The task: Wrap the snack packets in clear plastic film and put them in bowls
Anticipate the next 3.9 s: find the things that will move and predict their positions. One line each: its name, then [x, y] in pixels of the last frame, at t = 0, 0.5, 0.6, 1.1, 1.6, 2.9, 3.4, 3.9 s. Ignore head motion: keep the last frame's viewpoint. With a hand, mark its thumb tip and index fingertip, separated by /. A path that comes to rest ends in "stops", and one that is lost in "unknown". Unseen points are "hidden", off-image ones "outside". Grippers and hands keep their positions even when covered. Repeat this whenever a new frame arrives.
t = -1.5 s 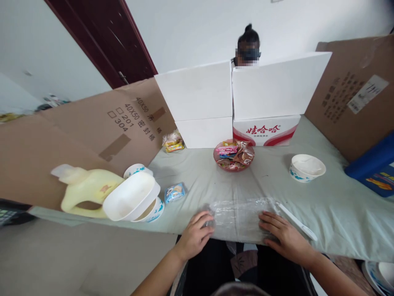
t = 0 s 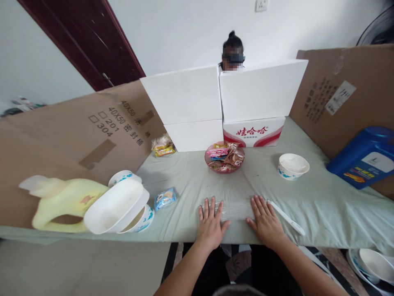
clear plastic film sheet: [237, 210] [238, 210] [236, 210] [236, 221] [231, 220] [229, 215] [234, 223] [235, 216]
left hand: [227, 220]/[222, 202] [219, 217]/[213, 201] [228, 224]/[227, 207] [250, 239]/[252, 238] [231, 224]/[224, 211] [225, 213]/[223, 216] [229, 218]/[227, 211] [229, 221]/[234, 222]
right hand: [247, 217]/[250, 199] [262, 208]/[263, 199] [262, 207]/[262, 202] [256, 234]/[251, 219] [241, 231]/[238, 205] [238, 223]/[240, 203] [236, 230]/[231, 216] [240, 226]/[232, 217]

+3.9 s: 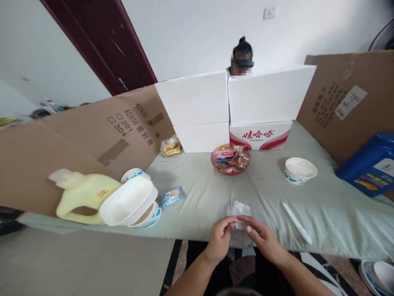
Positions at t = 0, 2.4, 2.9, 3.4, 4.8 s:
blue snack packet: [172, 197] [172, 197] [200, 208] [233, 204] [241, 206]
clear plastic film wrapper: [172, 196] [172, 196] [199, 207] [233, 203] [241, 204]
right hand: [244, 227]/[237, 218] [181, 202]/[178, 192] [201, 214]/[195, 205] [261, 198]/[262, 198] [273, 214]/[267, 207]

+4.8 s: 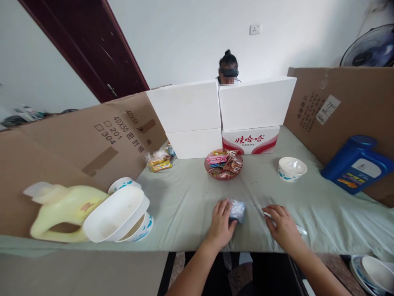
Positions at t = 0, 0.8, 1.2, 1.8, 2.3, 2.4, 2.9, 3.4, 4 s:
blue snack packet: [236, 210] [224, 214] [226, 213] [227, 212] [226, 210] [224, 209] [227, 213] [222, 172] [223, 172]
clear plastic film wrapper: [236, 209] [218, 214] [218, 212] [220, 207] [232, 212] [233, 210] [227, 228] [222, 227] [219, 226]
left hand: [233, 220]/[234, 205] [196, 210]/[195, 210] [218, 223]/[225, 221] [218, 217]/[221, 213] [226, 230]/[230, 232] [231, 225]/[239, 224] [224, 222]/[226, 210] [219, 178]/[219, 163] [196, 218]/[194, 215]
right hand: [267, 216]/[261, 210] [252, 223]/[247, 218] [239, 231]/[232, 230] [240, 221]/[237, 209] [237, 222]/[233, 222] [240, 221]/[236, 221] [240, 212]/[233, 201] [238, 214]/[233, 203] [241, 216]/[236, 205]

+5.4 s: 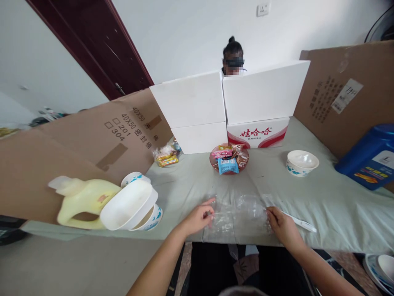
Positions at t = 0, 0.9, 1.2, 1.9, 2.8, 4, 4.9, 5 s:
clear plastic film wrapper: [237, 218] [242, 211] [241, 211] [234, 209] [230, 206] [231, 211] stops
left hand: [213, 218]/[212, 221] [250, 217]/[248, 207] [250, 222]/[248, 202] [212, 236]/[215, 224] [201, 202]/[203, 203] [245, 230]/[252, 231] [230, 210]/[225, 195] [230, 209]/[228, 199]
right hand: [266, 211]/[263, 213] [266, 201]/[267, 200] [258, 202]/[256, 195] [268, 222]/[261, 213] [259, 201]/[258, 202] [251, 223]/[246, 203] [237, 225]/[235, 220] [237, 227]/[235, 218]

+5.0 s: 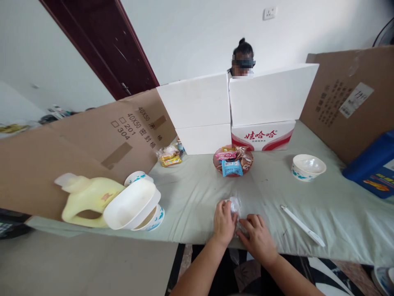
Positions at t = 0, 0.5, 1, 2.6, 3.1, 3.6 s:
clear plastic film wrapper: [236, 213] [236, 213] [230, 206] hidden hidden hidden
white paper bowl with blue pattern: [308, 167] [308, 167] [308, 167] [308, 167] [306, 167] [302, 133]
left hand: [234, 212]/[232, 202] [233, 212]/[236, 205] [225, 212]/[224, 195] [232, 209]/[233, 211] [233, 211]/[235, 214] [233, 212]/[235, 215]
right hand: [240, 231]/[239, 222] [240, 235]/[237, 237] [231, 196]/[230, 197] unknown

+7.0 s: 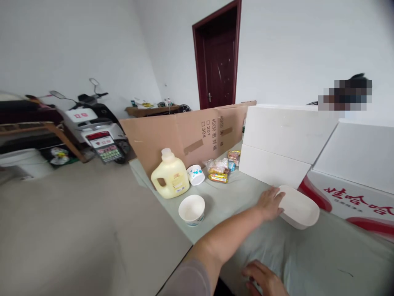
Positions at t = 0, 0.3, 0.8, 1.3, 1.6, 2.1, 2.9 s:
white paper bowl with blue pattern: [192, 210] [192, 210] [268, 234] outside [386, 254] [379, 248] [379, 248]
film-wrapped yellow snack packet: [219, 164] [219, 164] [219, 164] [228, 174] [231, 183] [300, 255] outside
left hand: [283, 210]/[285, 196] [234, 195]/[237, 190] [227, 169]/[221, 157] [232, 180]/[227, 172] [233, 187]/[231, 180] [300, 255]/[294, 239] [290, 284]/[290, 283]
right hand: [250, 280]/[239, 273] [208, 241]/[202, 227] unknown

